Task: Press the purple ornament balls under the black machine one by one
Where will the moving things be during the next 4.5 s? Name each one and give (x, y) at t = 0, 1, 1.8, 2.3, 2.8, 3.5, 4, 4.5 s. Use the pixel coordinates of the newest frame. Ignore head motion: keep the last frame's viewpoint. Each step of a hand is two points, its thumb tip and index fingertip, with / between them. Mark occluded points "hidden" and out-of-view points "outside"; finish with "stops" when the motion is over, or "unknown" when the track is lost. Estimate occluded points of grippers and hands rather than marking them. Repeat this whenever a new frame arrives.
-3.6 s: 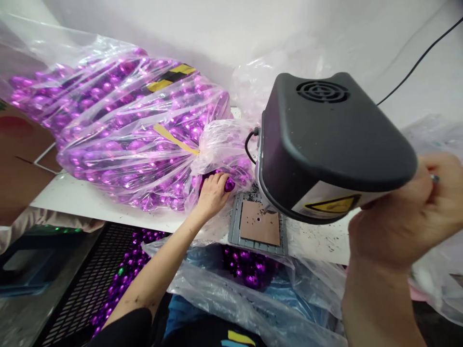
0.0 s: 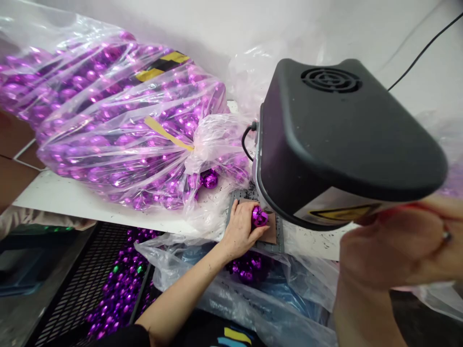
red-handled press lever: hidden (437, 160) (426, 148) (430, 161) (363, 259) (344, 259) (426, 234) hidden
purple ornament ball: (210, 178) (228, 193) (254, 216) (260, 216) (260, 217) (261, 217) (259, 216) (255, 276)
left hand: (265, 225)/(262, 207) (225, 191)/(227, 180) (260, 222)/(259, 207) (266, 223)/(264, 210) (267, 225)/(263, 208) (268, 225)/(263, 207) (266, 224)/(263, 208) (224, 205)/(229, 192)

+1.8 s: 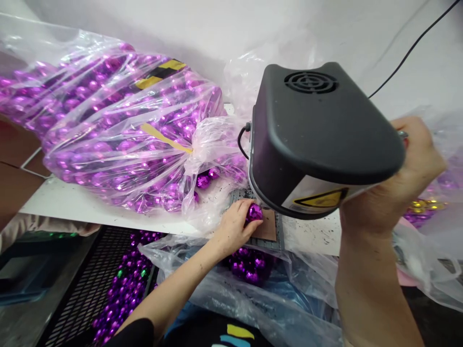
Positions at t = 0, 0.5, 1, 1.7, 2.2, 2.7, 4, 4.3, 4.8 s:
red-handled press lever: (402, 140) (405, 151) (354, 248) (338, 250) (406, 219) hidden (409, 174) (409, 173) (392, 230)
purple ornament ball: (254, 214) (260, 214) (259, 215) (260, 215) (259, 214) (256, 272) hidden hidden hidden
purple ornament ball: (203, 180) (203, 180) (203, 180) (203, 180) (203, 180) (203, 180) (253, 213) (258, 215) (259, 215)
left hand: (260, 219)/(258, 205) (266, 221)/(263, 208) (266, 223)/(263, 206) (267, 222)/(262, 206) (265, 222)/(262, 206) (224, 204)/(228, 191) (255, 219)/(252, 202) (264, 223)/(258, 206) (263, 220)/(258, 205)
right hand: (379, 123)/(355, 145) (375, 133)/(356, 146) (321, 231)/(332, 222) (312, 234)/(312, 227) (362, 209)/(347, 197) unknown

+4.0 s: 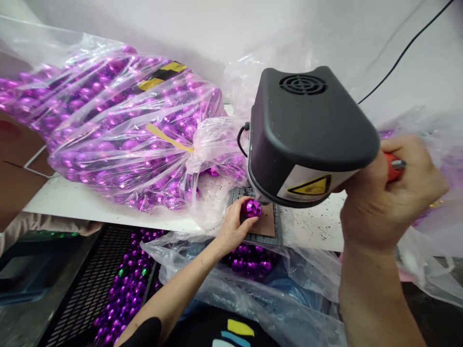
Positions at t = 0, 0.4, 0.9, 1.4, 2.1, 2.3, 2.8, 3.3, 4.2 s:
red-handled press lever: (391, 167) (392, 166) (378, 218) (337, 223) (306, 226) (364, 229) (392, 188) (398, 186) (383, 141)
purple ornament ball: (252, 209) (257, 211) (258, 211) (259, 211) (258, 211) (259, 211) (241, 244) hidden hidden
purple ornament ball: (213, 172) (213, 172) (213, 172) (213, 172) (213, 172) (213, 172) (213, 172) (216, 174) (252, 211)
left hand: (255, 216)/(251, 199) (263, 219)/(257, 203) (262, 217)/(258, 202) (262, 217)/(258, 202) (263, 217)/(259, 204) (263, 217)/(259, 203) (232, 210)/(231, 191) (220, 177)/(218, 169) (258, 215)/(256, 203)
right hand: (369, 145)/(349, 158) (365, 146)/(347, 157) (341, 195)/(341, 193) unknown

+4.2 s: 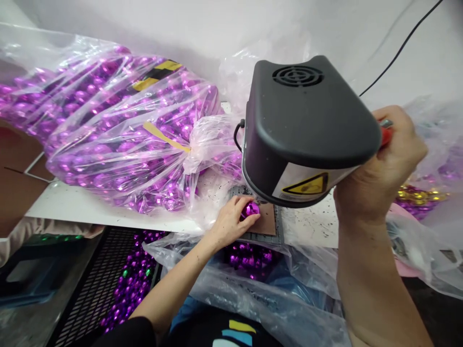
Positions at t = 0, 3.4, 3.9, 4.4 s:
left hand: (257, 214)/(255, 202) (143, 183)/(125, 181) (200, 183)/(206, 174) unknown

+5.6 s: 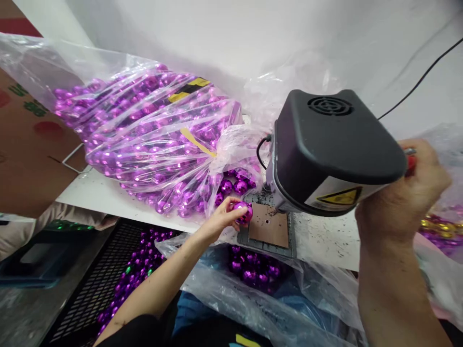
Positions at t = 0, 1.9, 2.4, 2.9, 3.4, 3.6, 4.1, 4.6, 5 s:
red-handled press lever: (409, 162) (365, 254) (344, 255) (366, 240) (401, 217) (422, 203) (422, 197) (420, 192) (422, 192)
purple ornament ball: (243, 213) (272, 219) (273, 219) (269, 224) (264, 273) hidden hidden hidden hidden
purple ornament ball: hidden (241, 186) (241, 186) (241, 186) (241, 186) (242, 184) (250, 199) (264, 213) (269, 220)
left hand: (248, 210)/(245, 204) (279, 230)/(276, 213) (279, 228)/(276, 212) (275, 233)/(273, 215) (239, 209)/(245, 205) (236, 193)/(246, 184) (249, 192)/(252, 192) (269, 220)/(266, 204) (271, 228)/(265, 211)
right hand: (379, 144)/(369, 157) (341, 238)/(340, 231) (321, 234)/(320, 235) unknown

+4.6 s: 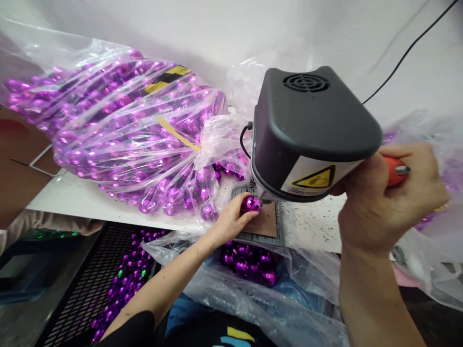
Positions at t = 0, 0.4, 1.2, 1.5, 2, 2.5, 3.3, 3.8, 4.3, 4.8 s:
red-handled press lever: (394, 171) (396, 170) (397, 158) (390, 132) (385, 137) (386, 137) (375, 136) (373, 136) (374, 136) (379, 194)
purple ornament ball: (251, 205) (257, 211) (254, 210) (250, 206) (255, 210) (255, 209) hidden hidden (260, 213) (256, 215)
left hand: (256, 211)/(253, 196) (259, 219)/(253, 203) (261, 216)/(255, 198) (256, 210)/(250, 197) (261, 215)/(255, 200) (267, 215)/(259, 199) (256, 206)/(253, 195) unknown
right hand: (358, 153)/(353, 158) (364, 151)/(354, 159) (364, 134)/(351, 147) (354, 120)/(347, 135) (349, 119)/(346, 137) (351, 124)/(345, 136) (351, 118)/(343, 138) (352, 117)/(350, 140) (350, 119)/(348, 139) (341, 184)/(348, 179)

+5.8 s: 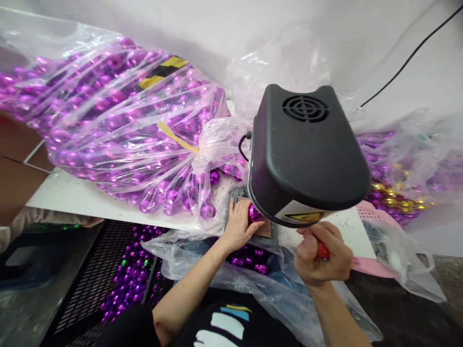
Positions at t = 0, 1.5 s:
red-handled press lever: (321, 250) (373, 167)
left hand: (262, 220)/(260, 205) (228, 176)/(227, 175)
right hand: (302, 234)/(305, 228) (363, 146)/(339, 159)

